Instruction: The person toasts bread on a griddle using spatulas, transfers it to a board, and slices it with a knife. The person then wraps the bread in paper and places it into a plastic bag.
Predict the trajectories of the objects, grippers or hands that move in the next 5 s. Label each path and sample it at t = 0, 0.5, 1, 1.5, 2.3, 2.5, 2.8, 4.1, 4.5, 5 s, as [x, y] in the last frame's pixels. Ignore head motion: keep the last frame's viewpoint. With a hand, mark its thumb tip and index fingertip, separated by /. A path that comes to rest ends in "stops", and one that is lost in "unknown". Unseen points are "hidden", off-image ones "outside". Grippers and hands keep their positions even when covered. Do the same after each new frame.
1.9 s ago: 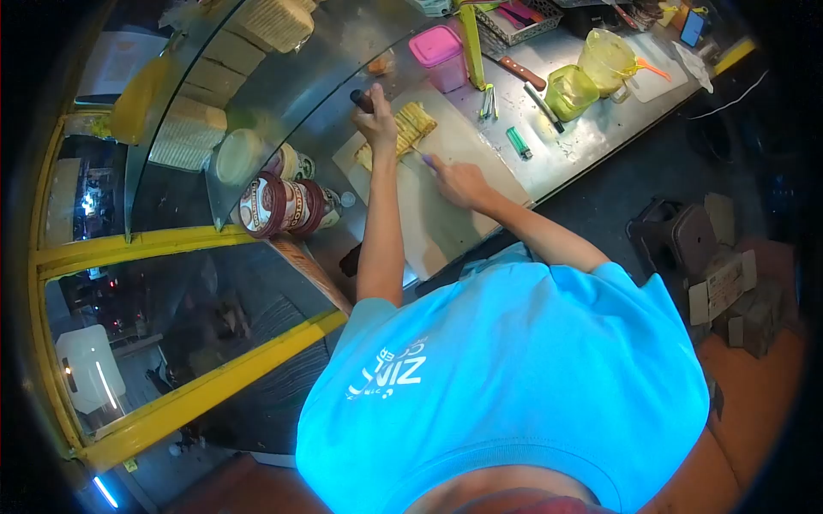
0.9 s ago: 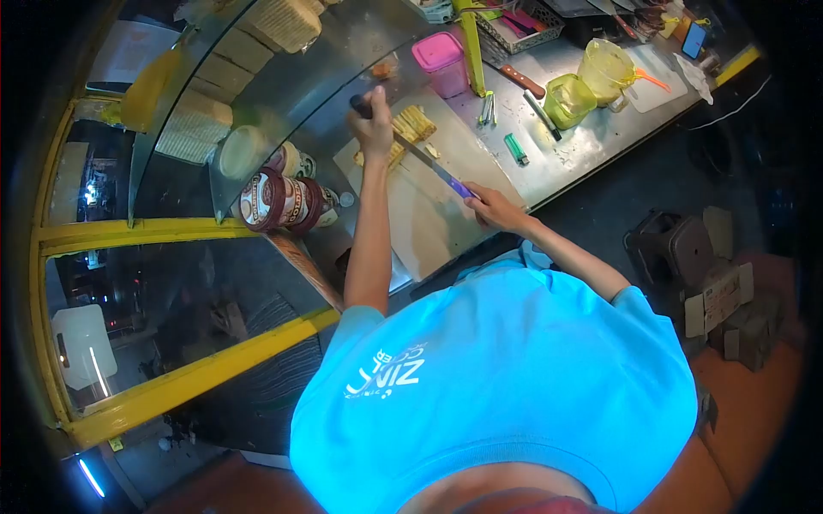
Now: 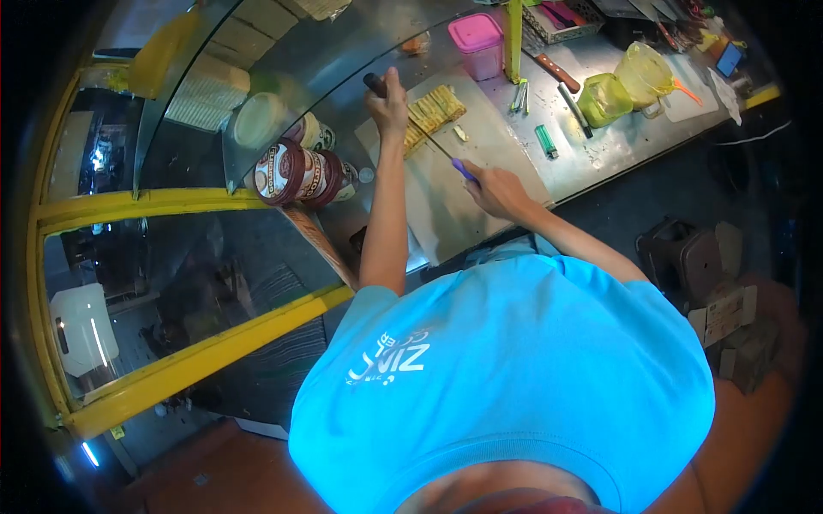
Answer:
long knife with purple handle: [447, 155] [435, 146] [452, 164] [457, 161] [421, 141] [458, 169] [420, 144] [479, 201] [449, 186] [496, 147]
long blade with dark brown handle: [381, 89] [382, 90] [381, 91] [376, 97] [359, 107] [356, 103] [357, 102] [366, 107] [351, 111] [352, 137]
left hand: [391, 69]/[396, 93] [393, 71]/[398, 98] [392, 72]/[396, 98] [388, 73]/[390, 100] [371, 87]/[376, 110] [368, 86]/[372, 110] [370, 85]/[374, 108] [379, 91]/[382, 114] [365, 84]/[367, 109] [348, 114]/[367, 135]
right hand: [471, 183]/[462, 161] [455, 172]/[447, 152] [477, 192]/[466, 170] [489, 194]/[478, 184] [445, 166]/[438, 144] [494, 203]/[480, 179] [445, 172]/[436, 148] [511, 236]/[497, 212] [482, 215]/[469, 206] [523, 181]/[510, 153]

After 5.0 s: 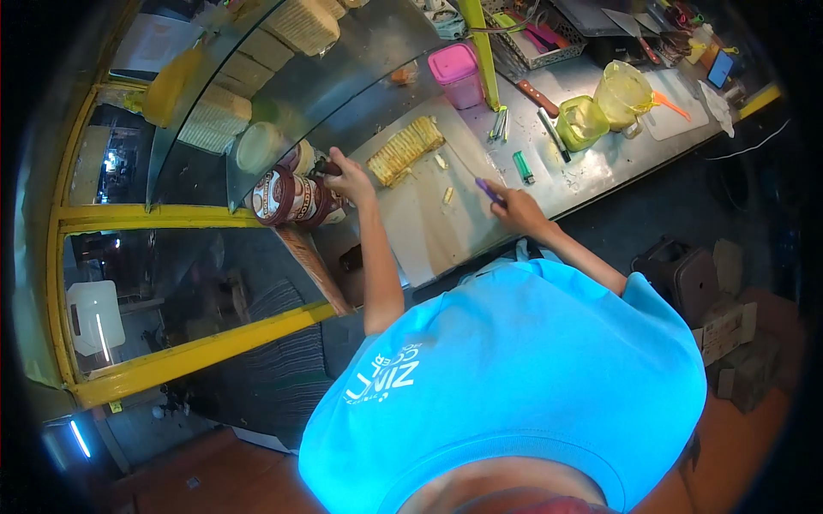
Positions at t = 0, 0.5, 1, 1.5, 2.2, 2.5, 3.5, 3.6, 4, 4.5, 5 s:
long knife with purple handle: [472, 175] [499, 157] [506, 151] [555, 150] stops
long blade with dark brown handle: [332, 168] [323, 163] [554, 208] [567, 187] [565, 179] stops
brown wrapping paper: [431, 191] [431, 191] [431, 191] [430, 187] [420, 181] [426, 192] [436, 183] [436, 183] [436, 187] [422, 172] [434, 160]
left hand: [330, 148]/[347, 166] [325, 138]/[340, 159] [563, 198]/[564, 157] [409, 273]/[398, 273] [394, 255]/[397, 249] [431, 257]/[415, 246] [438, 205]/[414, 154] [438, 208]/[416, 155] [436, 212]/[412, 168] [393, 179]/[382, 178] [444, 119]/[451, 120]
right hand: [494, 207]/[483, 180] [526, 194]/[517, 184] [541, 175]/[535, 185] [564, 175]/[566, 180] [471, 225]/[460, 218] [474, 236]/[473, 233] [466, 189]/[421, 156] [468, 189]/[423, 157] [468, 191]/[430, 163] [435, 124]/[438, 117] [466, 175]/[468, 148]

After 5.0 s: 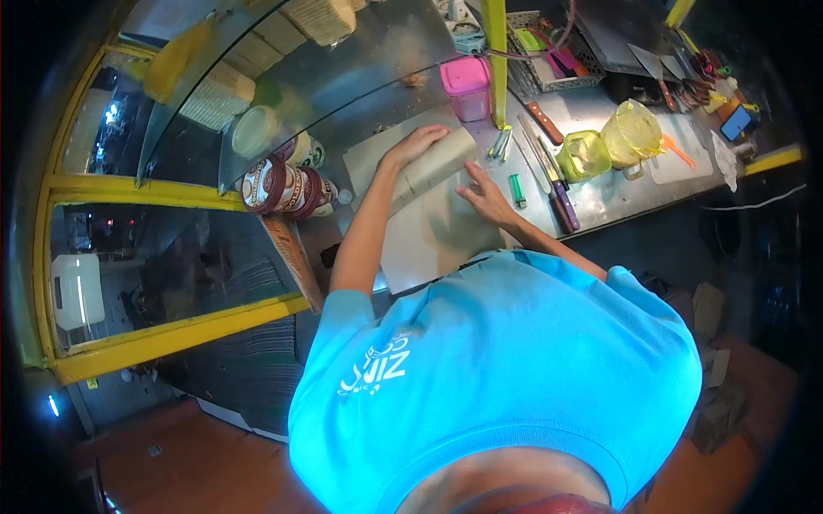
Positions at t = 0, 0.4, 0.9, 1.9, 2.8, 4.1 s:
brown wrapping paper: [430, 168] [434, 174] [437, 175] [434, 177] [437, 167] [427, 194]
small metal stapler: [502, 144] [502, 144] [502, 144] [473, 158] [494, 149] [507, 153]
left hand: [446, 131]/[453, 133] [461, 140]/[454, 138] [463, 146]/[459, 147] [465, 146]/[459, 149] [429, 148]/[428, 148] [439, 148]/[436, 139]
right hand: [459, 191]/[465, 164] [456, 170]/[455, 151] [470, 165]/[464, 150] [466, 168]/[465, 151] [485, 158]/[484, 140] [439, 158]/[439, 160]

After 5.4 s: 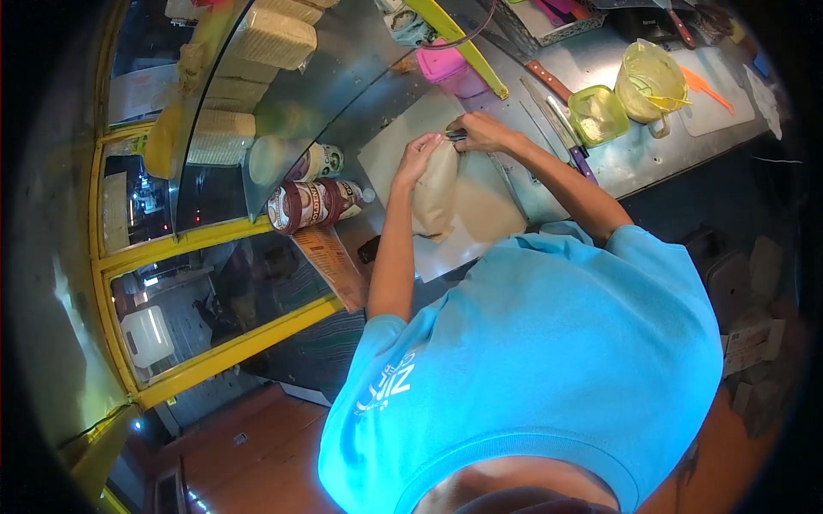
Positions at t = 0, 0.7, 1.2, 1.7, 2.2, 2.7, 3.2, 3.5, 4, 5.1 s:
brown wrapping paper: [436, 188] [440, 192] [403, 279] [376, 335] [378, 346] [378, 346] [378, 346] [378, 346] [378, 346] [394, 231]
small metal stapler: [458, 134] [458, 139] [501, 124] [504, 132] stops
white plastic bag: hidden hidden hidden hidden hidden hidden hidden [375, 404] [424, 346] [383, 277]
left hand: [439, 137]/[445, 142] [442, 138]/[440, 142] [427, 182]/[408, 167] [441, 229]/[403, 215] [442, 234]/[403, 213] [443, 231]/[404, 209] [428, 297]/[420, 262] [324, 372]/[348, 350] [403, 338]/[413, 318] [388, 298]/[374, 293]
right hand: [459, 148]/[452, 132] [458, 148]/[448, 134] [499, 117]/[491, 102] [274, 234]/[258, 206] unknown

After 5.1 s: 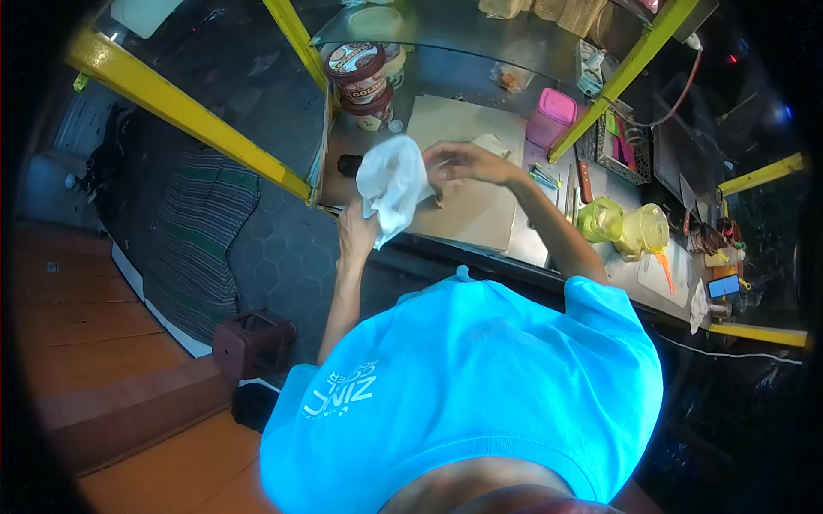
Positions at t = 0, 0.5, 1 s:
brown wrapping paper: [473, 154] [461, 172] [534, 151]
white plastic bag: [392, 184] [384, 151] [444, 157]
left hand: [378, 204]/[367, 190] [369, 164]/[356, 151] [429, 148]/[422, 134]
right hand: [441, 181]/[429, 167] [474, 172]/[460, 150] [558, 164]/[534, 160]

